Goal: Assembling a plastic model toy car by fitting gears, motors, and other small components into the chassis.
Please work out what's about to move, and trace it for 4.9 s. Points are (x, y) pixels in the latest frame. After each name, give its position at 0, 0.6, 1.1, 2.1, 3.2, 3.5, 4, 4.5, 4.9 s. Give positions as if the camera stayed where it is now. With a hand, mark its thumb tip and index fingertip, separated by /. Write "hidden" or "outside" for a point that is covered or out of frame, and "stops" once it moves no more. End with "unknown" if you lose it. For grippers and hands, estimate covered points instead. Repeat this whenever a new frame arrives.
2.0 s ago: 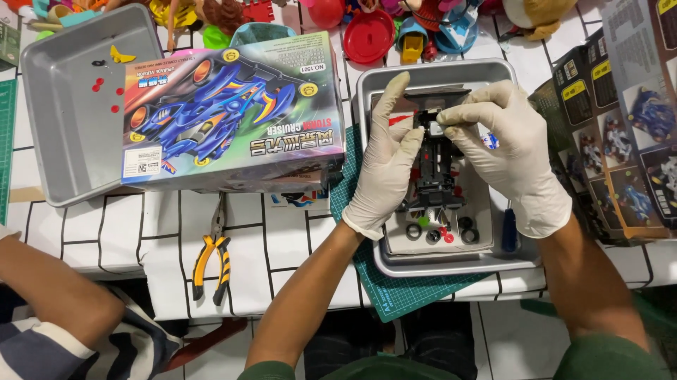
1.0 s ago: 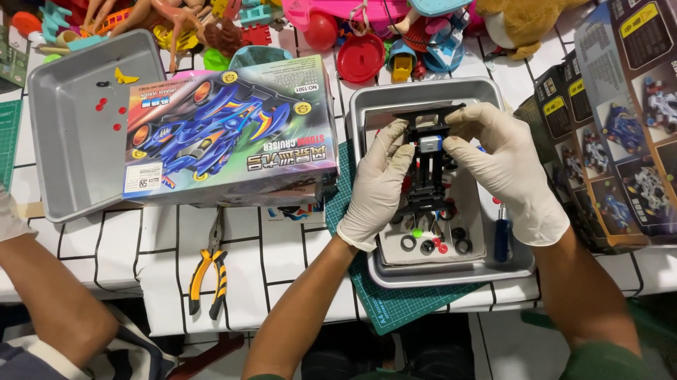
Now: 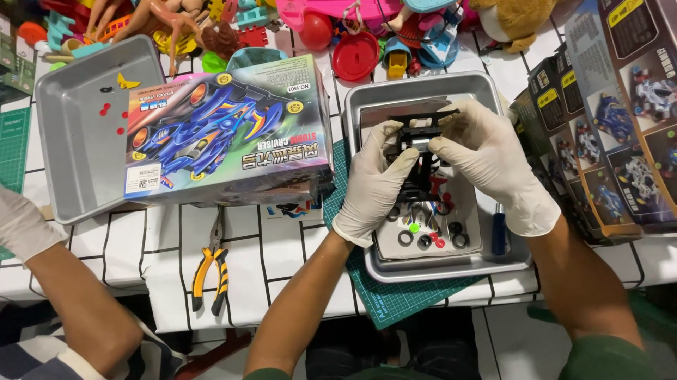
black toy car chassis: (419, 156) (416, 165) (390, 148) (383, 141) (389, 150) (405, 184) (397, 197) stops
small green gear: (415, 227) (415, 227) (415, 227) (415, 227) (437, 146) (444, 120) (424, 128) (402, 136) (402, 136)
left hand: (418, 151)/(404, 121) (420, 150)/(405, 125) (388, 129)/(370, 110) (385, 132)/(365, 109) (389, 136)/(375, 117) (421, 158)/(404, 141) (411, 151)/(415, 146) (398, 141)/(401, 138) (399, 141)/(400, 139)
right hand: (425, 143)/(436, 118) (421, 147)/(433, 125) (440, 142)/(443, 120) (428, 158)/(427, 147) (448, 148)/(452, 146) (450, 119)/(455, 116) (415, 154)/(418, 146) (432, 142)/(419, 138) (435, 140)/(422, 136)

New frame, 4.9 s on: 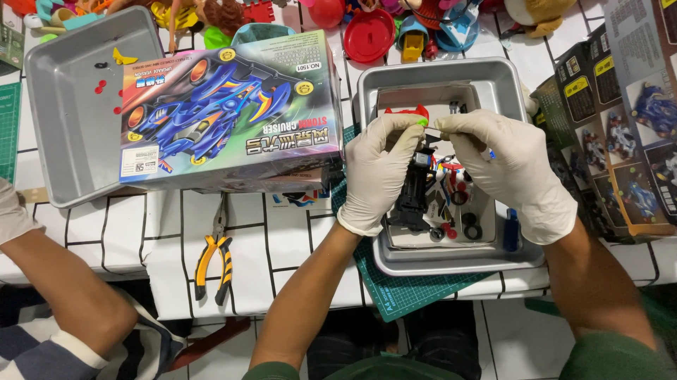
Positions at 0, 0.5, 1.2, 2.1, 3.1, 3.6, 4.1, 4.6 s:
black toy car chassis: (416, 185) (416, 185) (422, 189) (432, 158) (430, 160) (428, 159) stops
small green gear: (423, 122) (425, 123) (426, 114) (481, 60) (434, 121) (428, 122) (423, 122) (417, 123)
thin metal axle: (433, 130) (431, 129) hidden (483, 70) (442, 122) (438, 121) (435, 120) (432, 118)
left hand: (418, 128)/(419, 126) (424, 128)/(422, 119) (420, 157)/(409, 131) (426, 143)/(421, 108) (428, 127)/(432, 111) (426, 126)/(434, 117) (423, 127)/(430, 118) (419, 131)/(420, 110)
right hand: (457, 128)/(443, 124) (451, 125)/(432, 128) (442, 142)/(433, 132) (487, 86)/(482, 83) (458, 117)/(446, 118) (462, 120)/(447, 121) (464, 118)/(444, 122) (457, 121)/(450, 118)

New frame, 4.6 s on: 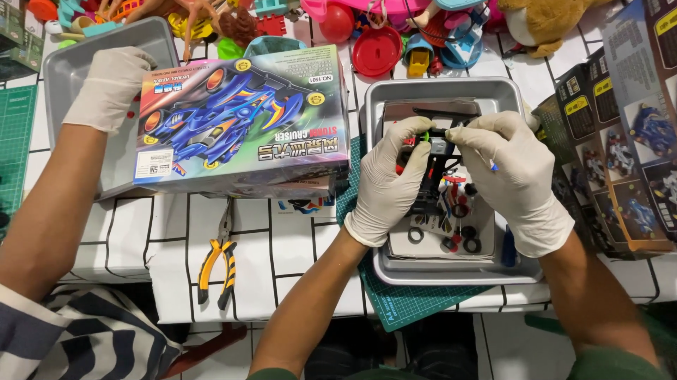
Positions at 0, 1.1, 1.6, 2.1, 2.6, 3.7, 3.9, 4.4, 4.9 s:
left hand: (426, 144)/(427, 123) (415, 151)/(421, 121) (415, 149)/(421, 123) (420, 147)/(425, 122) (423, 150)/(422, 124) (417, 137)/(418, 133) (417, 137)/(418, 133) (416, 130)/(416, 122) (416, 136)/(419, 129)
right hand: (461, 136)/(455, 132) (470, 138)/(459, 132) (469, 137)/(458, 134) (461, 136)/(463, 133) (471, 136)/(477, 120) (463, 138)/(469, 121) (460, 139)/(467, 121) (459, 137)/(470, 126) (465, 133)/(465, 138)

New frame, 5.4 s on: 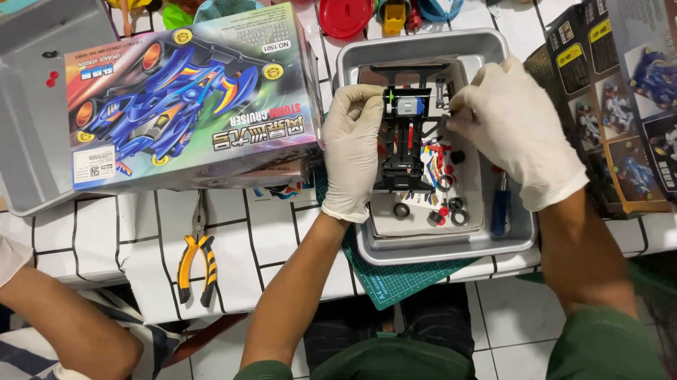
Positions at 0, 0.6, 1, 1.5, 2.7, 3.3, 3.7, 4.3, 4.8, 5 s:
black toy car chassis: (406, 131) (405, 129) (407, 131) (410, 131) (411, 133) (402, 105) (451, 81) (453, 118) (387, 77) (389, 80)
small green gear: (390, 99) (393, 98) (395, 99) (397, 99) (398, 104) (370, 87) (427, 109) (452, 170) (416, 119) (415, 119)
thin metal axle: (408, 95) (410, 94) (412, 97) (415, 98) (414, 101) (385, 73) (392, 86) (403, 105) (413, 120) (413, 119)
black wheel hub: hidden (446, 98) (444, 98) (445, 99) (438, 103) (405, 56) (406, 58) hidden hidden hidden
black wheel hub: (457, 156) (457, 156) (457, 156) (457, 156) (457, 156) (457, 156) (457, 156) (455, 142) (453, 130) (452, 125)
left hand: (379, 100)/(379, 93) (379, 99)/(379, 93) (382, 100)/(382, 94) (384, 99)/(387, 94) (388, 103)/(395, 95) (361, 98)/(352, 85) (368, 111)/(381, 73) (441, 148)/(446, 134) (400, 106)/(389, 78) (400, 106)/(384, 78)
right hand: (448, 128)/(458, 103) (445, 112)/(456, 87) (446, 111)/(457, 86) (446, 110)/(449, 84) (438, 109)/(439, 90) (439, 146)/(431, 107) (495, 60)/(513, 8) (520, 60)/(470, 35) (461, 161)/(458, 140) (448, 140)/(450, 120)

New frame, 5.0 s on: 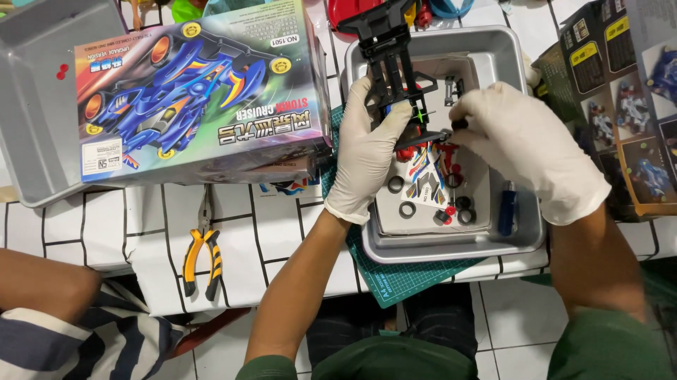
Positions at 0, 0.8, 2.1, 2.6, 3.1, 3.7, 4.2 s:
black toy car chassis: (396, 76) (408, 78) (411, 83) (388, 74) (390, 71) (397, 76) (396, 73)
small green gear: (421, 116) (431, 126) (428, 126) (416, 117) (419, 117) (420, 122) (423, 115)
black wheel hub: (459, 123) (443, 119) (438, 120) (420, 113) (426, 113) (428, 119) (435, 113)
black rubber tire: (396, 184) (396, 184) (396, 184) (396, 184) (450, 103) (437, 117) (450, 103)
left hand: (407, 103)/(390, 74) (416, 111)/(398, 81) (416, 115)/(401, 93) (400, 108)/(381, 73) (402, 106)/(380, 73) (403, 109)/(390, 83) (411, 103)/(396, 84)
right hand: (454, 138)/(457, 118) (444, 135)/(445, 103) (437, 131)/(443, 113) (413, 194)/(405, 183) (461, 108)/(452, 86) (440, 125)/(438, 104) (451, 112)/(443, 82)

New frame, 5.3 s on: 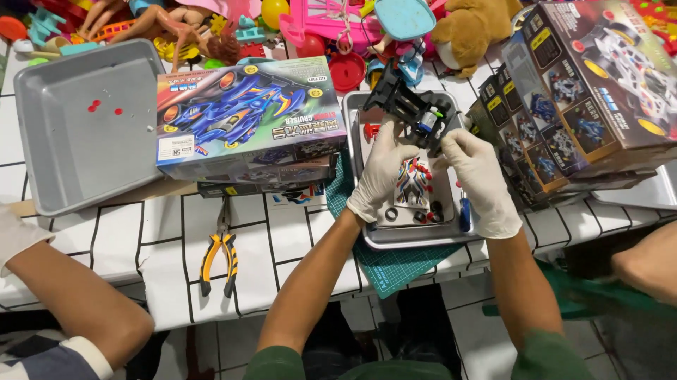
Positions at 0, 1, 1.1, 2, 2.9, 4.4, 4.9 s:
black toy car chassis: (409, 107) (413, 161) (412, 161) (403, 167) (407, 160) (394, 136) (396, 139)
small green gear: (438, 113) hidden hidden hidden hidden (404, 163) (405, 166)
left hand: (417, 149)/(406, 108) (410, 125)/(400, 114) (408, 124)/(400, 114) (412, 129)/(403, 119) (407, 129)/(409, 127) (388, 116)/(393, 113) (392, 119)/(392, 110)
right hand: (440, 138)/(433, 146) (436, 135)/(438, 118) (431, 135)/(434, 118) (422, 147)/(427, 134) (435, 127)/(463, 109) (425, 167)/(421, 148) (430, 191)/(439, 189)

